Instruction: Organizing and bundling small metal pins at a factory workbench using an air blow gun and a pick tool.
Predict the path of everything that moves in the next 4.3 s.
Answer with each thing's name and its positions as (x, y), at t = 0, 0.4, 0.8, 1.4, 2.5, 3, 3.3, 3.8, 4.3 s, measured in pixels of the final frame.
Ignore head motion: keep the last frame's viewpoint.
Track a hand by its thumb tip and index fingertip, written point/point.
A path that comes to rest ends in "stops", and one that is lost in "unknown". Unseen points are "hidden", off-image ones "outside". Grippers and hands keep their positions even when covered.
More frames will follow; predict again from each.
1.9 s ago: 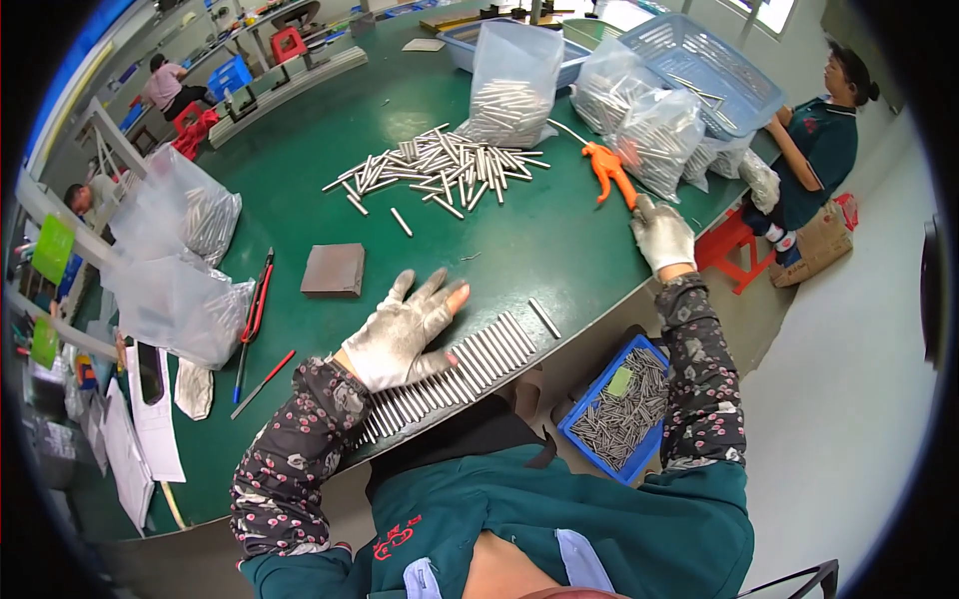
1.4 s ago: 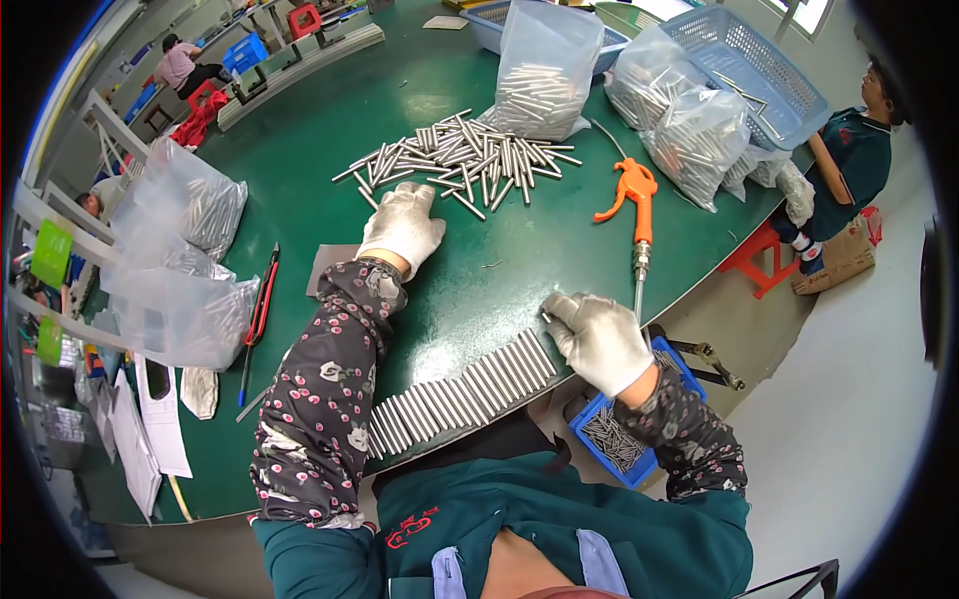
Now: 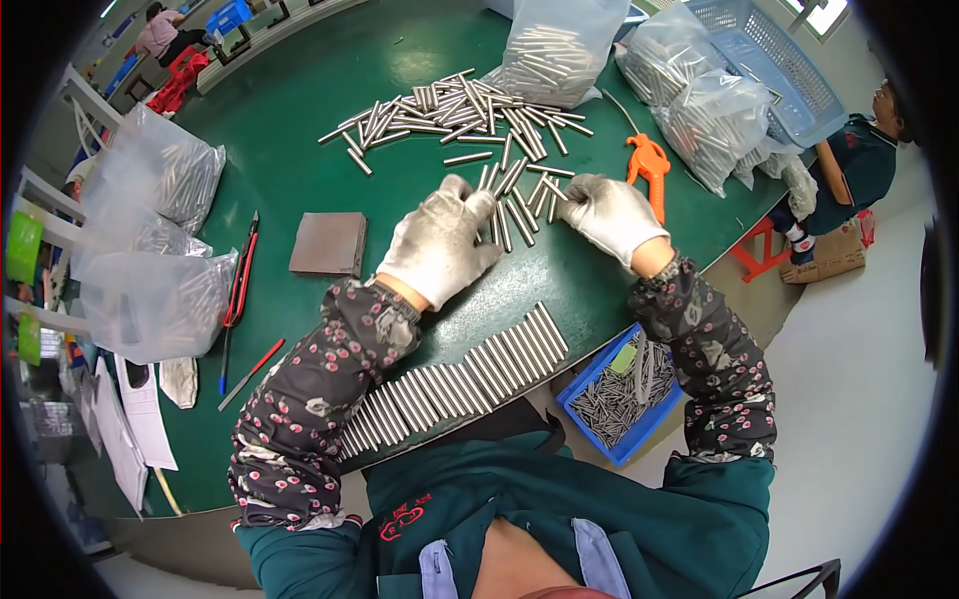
small bunch of metal pins: (548, 199) (570, 210) (583, 212) (576, 222) (577, 272) (580, 281) (581, 275) (566, 269) (568, 325)
left hand: (494, 254)/(485, 210) (490, 252)/(489, 241) (480, 238)/(475, 228) (478, 235)/(476, 230) (532, 279)/(546, 253) (557, 285)/(568, 270) (553, 277)/(545, 263) (498, 234)/(495, 227) (471, 252)/(455, 225)
right hand: (565, 208)/(565, 204) (595, 200)/(591, 197) (618, 195)/(618, 190) (568, 216)/(588, 202) (583, 256)/(569, 239) (581, 258)/(569, 242) (582, 255)/(569, 241) (560, 280)/(568, 257) (545, 223)/(549, 209)

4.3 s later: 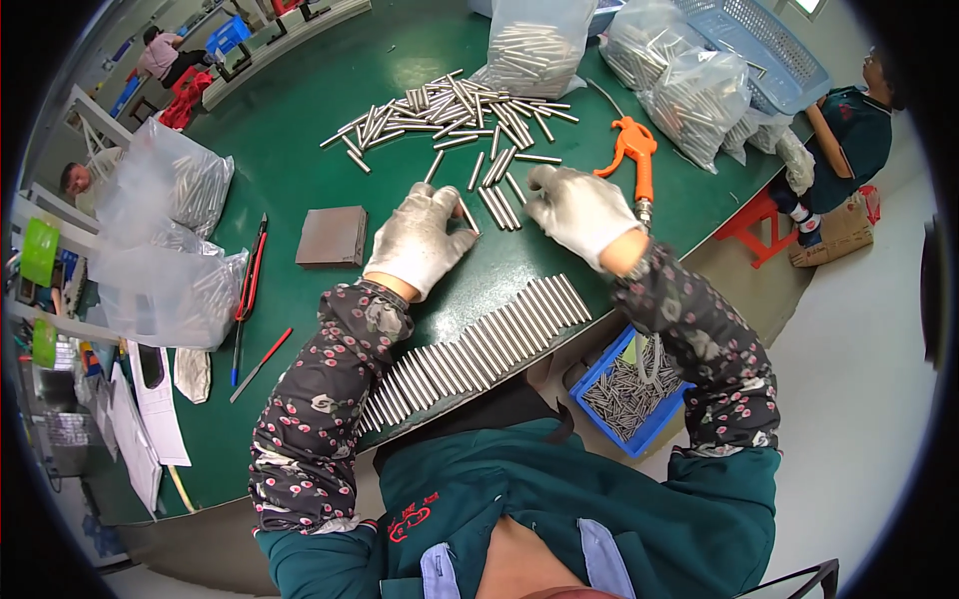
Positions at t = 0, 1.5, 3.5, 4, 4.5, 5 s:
long row of metal pins: (450, 368) (450, 368) (450, 368) (450, 368) (450, 368) (495, 345)
larger bunch of metal pins: (499, 192) (493, 196) (505, 208) (532, 207) (588, 259) (598, 273)
left hand: (465, 239)/(449, 215) (470, 211)/(473, 174) (473, 210)/(459, 175) (516, 222)/(503, 191) (557, 262)/(562, 239) (560, 323)/(566, 236)
right hand: (534, 206)/(538, 193) (538, 208)/(530, 202) (517, 219)/(521, 171) (546, 231)/(522, 183) (607, 268)/(575, 227) (638, 260)/(632, 231)

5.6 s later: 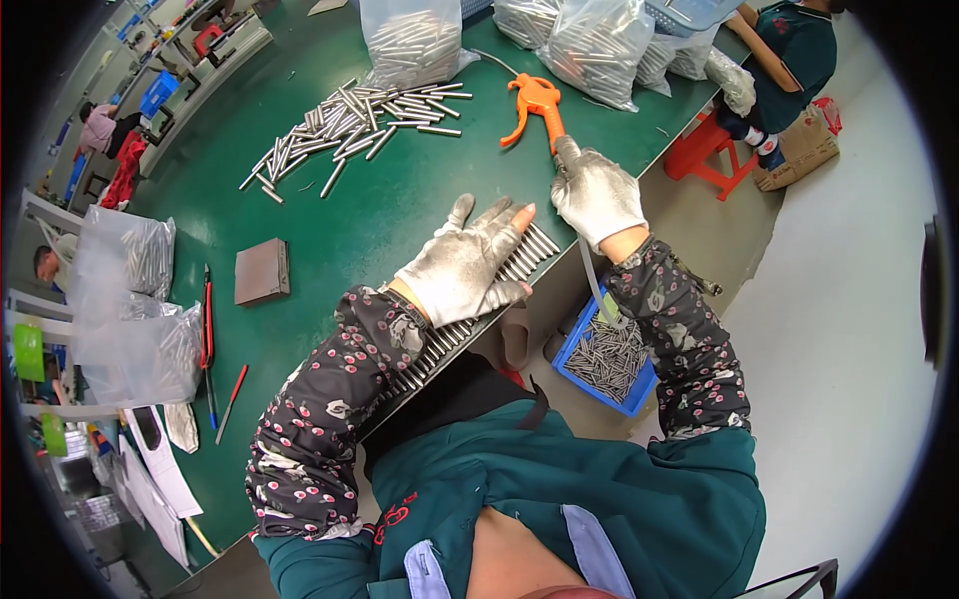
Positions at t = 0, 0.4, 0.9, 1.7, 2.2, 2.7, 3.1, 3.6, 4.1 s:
long row of metal pins: (439, 337) (438, 338) (436, 339) (421, 333) (385, 372) (381, 374) (350, 404) (355, 393) (336, 412)
right hand: (565, 177)/(563, 147) (560, 180)/(559, 147) (561, 177)/(559, 147) (565, 168)/(564, 133) (573, 162)/(570, 127) (572, 157)/(570, 123) (582, 155)/(578, 118) (590, 143)/(585, 110) (594, 141)/(588, 107)

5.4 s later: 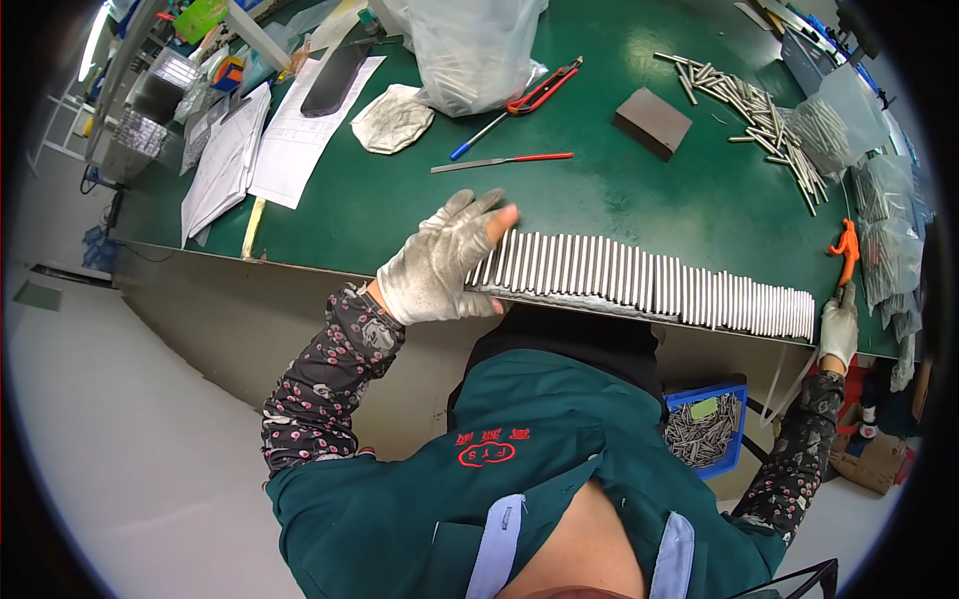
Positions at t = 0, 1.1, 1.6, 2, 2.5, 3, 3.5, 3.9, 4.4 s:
long row of metal pins: (629, 276) (652, 282) (655, 284) (652, 282) (662, 285) (665, 285) (674, 288) stops
left hand: (499, 319)/(521, 211) (535, 338)/(587, 259) (586, 352)/(633, 269) (591, 307)/(605, 223) (598, 288)/(602, 245) (619, 224)/(613, 221) (633, 312)/(679, 241) (614, 342)/(666, 240) (594, 357)/(653, 253)

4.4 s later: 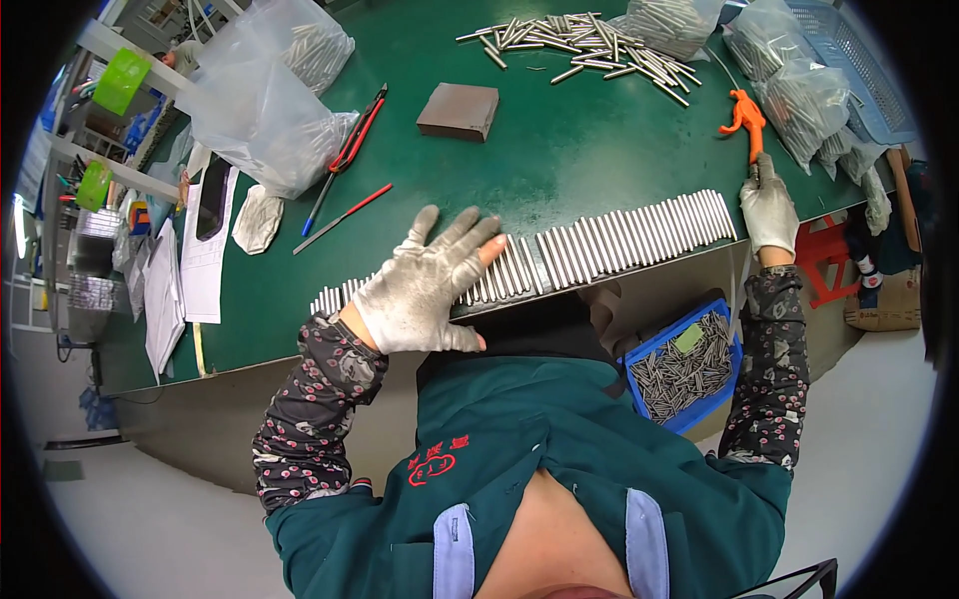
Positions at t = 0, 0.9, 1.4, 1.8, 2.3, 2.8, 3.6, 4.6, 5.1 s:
orange air blow gun: (748, 115) (753, 128) (757, 220) (749, 333) (774, 355) (757, 360) (741, 369) (744, 379) (720, 381)
long row of metal pins: (524, 264) (612, 255) (612, 255) (612, 255) (571, 250) (576, 260) (575, 261) (570, 264) (566, 263)
left hand: (483, 355)/(500, 237) (567, 315)/(616, 219) (716, 85)/(710, 103) (749, 193)/(762, 242) (661, 283)/(691, 186) (672, 284)/(715, 208) (676, 282)/(717, 208) (670, 281)/(720, 193) unknown
right hand: (753, 180)/(759, 156) (768, 187)/(774, 171) (728, 349)/(755, 317) (680, 389)/(660, 328) (733, 376)/(725, 354) (714, 384)/(707, 374) (696, 396)/(696, 390) (706, 406)/(706, 396) (682, 412)/(686, 396)

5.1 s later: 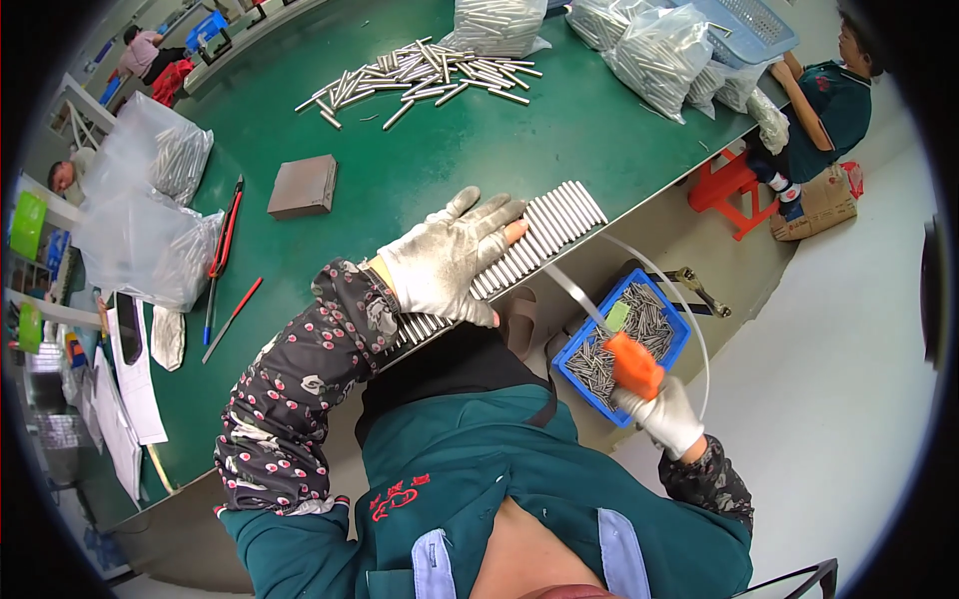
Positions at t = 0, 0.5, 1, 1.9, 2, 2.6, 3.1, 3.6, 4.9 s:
orange air blow gun: (634, 367) (622, 371) (612, 385) (583, 388) (567, 402) (571, 395) (555, 388) (526, 409) (492, 411)
long row of metal pins: (440, 301) (437, 302) (431, 304) (420, 308) (420, 307) (415, 313) (411, 308) (403, 316) (381, 323)
right hand: (612, 402)/(613, 385) (604, 406)/(604, 392) (599, 411)/(601, 393) (567, 429)/(563, 404) (562, 433)/(558, 410) (563, 425)/(561, 397) (546, 426)/(545, 403) (530, 429)/(526, 406) (500, 429)/(492, 409)

